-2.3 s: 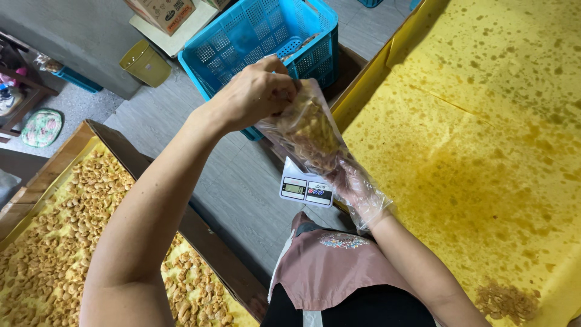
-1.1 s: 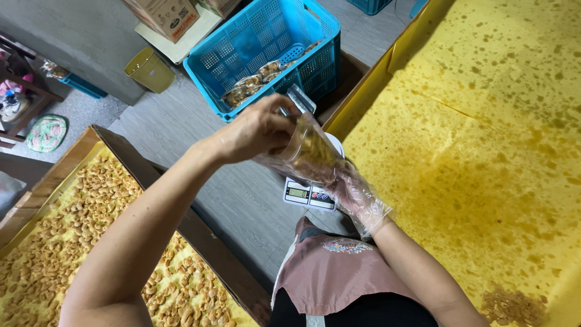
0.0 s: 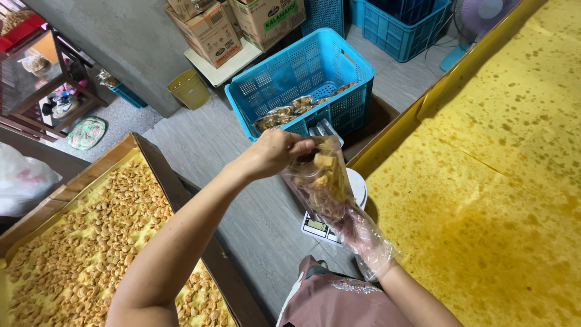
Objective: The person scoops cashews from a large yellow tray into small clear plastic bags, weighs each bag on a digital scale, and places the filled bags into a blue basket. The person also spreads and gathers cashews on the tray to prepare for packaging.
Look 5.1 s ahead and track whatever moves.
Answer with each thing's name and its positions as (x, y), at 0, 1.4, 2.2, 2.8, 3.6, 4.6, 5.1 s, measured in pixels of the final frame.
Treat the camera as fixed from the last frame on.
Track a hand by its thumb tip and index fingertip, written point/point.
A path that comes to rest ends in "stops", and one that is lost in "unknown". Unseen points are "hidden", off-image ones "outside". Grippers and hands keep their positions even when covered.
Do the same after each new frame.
clear plastic bag filled with cashews: (323, 182) (334, 240) (341, 248) (342, 236) (337, 93) hidden hidden
left hand: (312, 153)/(306, 155) (328, 195)/(318, 196) (327, 212)/(320, 204) (333, 197)/(339, 204) (326, 95)/(333, 81) (312, 120)/(314, 132) (228, 293)/(209, 302)
right hand: (348, 207)/(337, 194) (338, 192)/(332, 182) (356, 203)/(352, 199) (379, 192)/(370, 195) (434, 172)/(426, 181) (449, 166)/(444, 172) (316, 205)/(312, 211)

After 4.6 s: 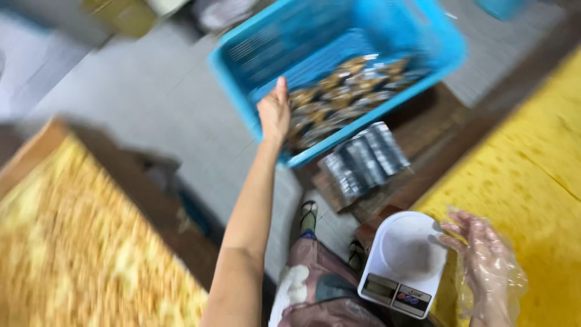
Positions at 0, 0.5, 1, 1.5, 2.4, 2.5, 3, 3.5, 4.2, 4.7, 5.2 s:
pile of loose golden cashews: (82, 250) (82, 250) (82, 250) outside outside outside outside outside outside outside outside
left hand: (284, 83)/(285, 101) (170, 307)/(145, 317) (182, 326)/outside (186, 318)/(166, 323) (150, 317)/(145, 322) (152, 313)/(147, 317) (190, 297)/(176, 303) (169, 323)/outside outside outside outside
right hand: (474, 221)/(459, 217) (292, 248)/(285, 247) (188, 317)/(194, 316) (156, 277)/(163, 273) (125, 258)/(131, 240) (127, 292)/(129, 279) (142, 206)/(141, 190) outside/(135, 317) (109, 291)/(113, 286) (74, 271)/(59, 265) outside

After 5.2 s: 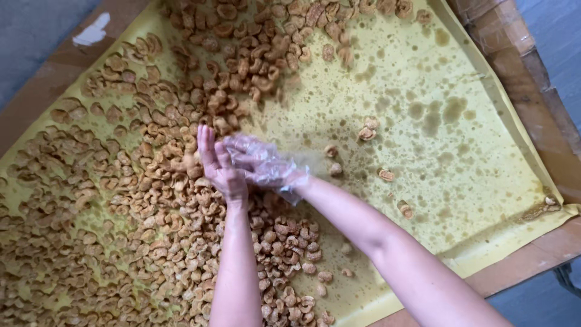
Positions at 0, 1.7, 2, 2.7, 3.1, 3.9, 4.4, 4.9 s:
pile of loose golden cashews: (177, 186) (168, 255) (203, 263) (203, 257) (210, 228) (221, 199) (209, 184) (221, 178)
left hand: (218, 142)/(201, 124) (159, 194)/(138, 182) (168, 213)/(146, 207) (176, 233)/(158, 223) (196, 192)/(178, 180) (216, 163)/(200, 148) (218, 156)/(199, 139) (242, 156)/(226, 137)

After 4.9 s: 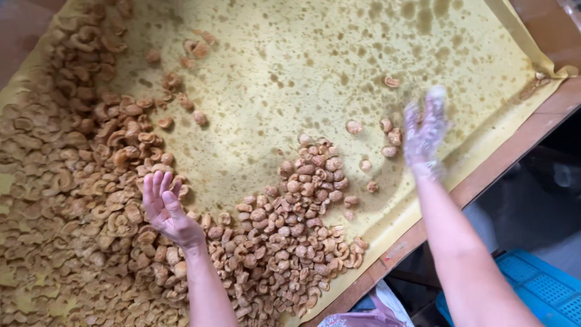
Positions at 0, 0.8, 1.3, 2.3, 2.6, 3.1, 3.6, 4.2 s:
pile of loose golden cashews: (145, 223) (147, 279) outside outside outside outside outside outside
left hand: (167, 194)/(148, 178) (158, 299)/(141, 280) outside outside outside outside outside outside
right hand: (400, 106)/(419, 90) (223, 265)/(226, 235) (295, 276)/(296, 267) (298, 322)/(299, 302) (291, 290)/(297, 289) (332, 247)/(342, 236) (272, 260)/(276, 260) (190, 303)/(196, 292)

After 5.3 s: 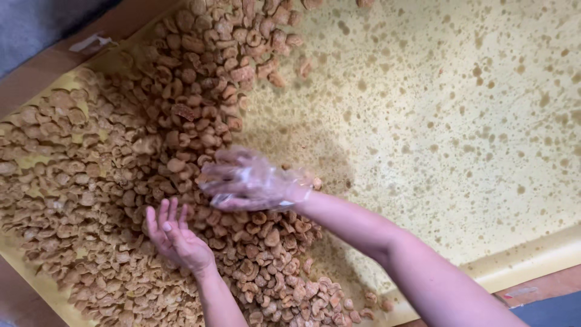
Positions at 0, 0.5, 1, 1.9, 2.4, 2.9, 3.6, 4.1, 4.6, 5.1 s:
pile of loose golden cashews: (168, 182) (140, 190) (137, 208) (111, 226) (118, 226) (126, 250) (170, 237) (181, 208) (181, 237) (185, 244)
left hand: (166, 221)/(149, 205) (131, 241)/(116, 225) (131, 246)/(120, 231) (123, 258)/(117, 237) (134, 255)/(127, 234) (139, 265)/(135, 240) (124, 264)/(126, 237) (111, 267)/(99, 245) (115, 272)/(102, 251) (119, 275)/(108, 255)

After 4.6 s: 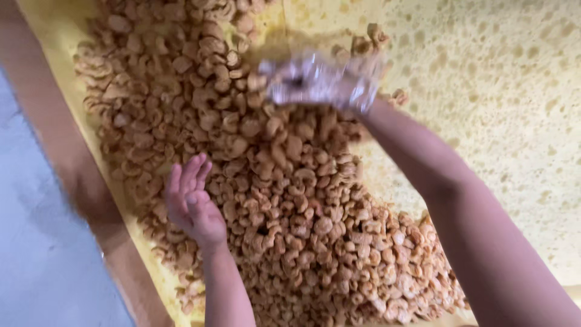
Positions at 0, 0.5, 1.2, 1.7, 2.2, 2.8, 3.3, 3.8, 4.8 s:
pile of loose golden cashews: (263, 182) (260, 190) (253, 193) (261, 192) (281, 176) (305, 191) (266, 183) (257, 158) (295, 187)
left hand: (189, 194)/(176, 163) (185, 197)/(172, 168) (175, 210)/(160, 180) (182, 216)/(168, 187) (171, 218)/(152, 185) (157, 217)/(140, 188) (156, 239)/(140, 202) (146, 222)/(126, 177) (168, 242)/(154, 192)
right hand: (275, 94)/(272, 86) (286, 247)/(265, 225) (320, 139)/(319, 135) (323, 101)/(299, 81) unknown

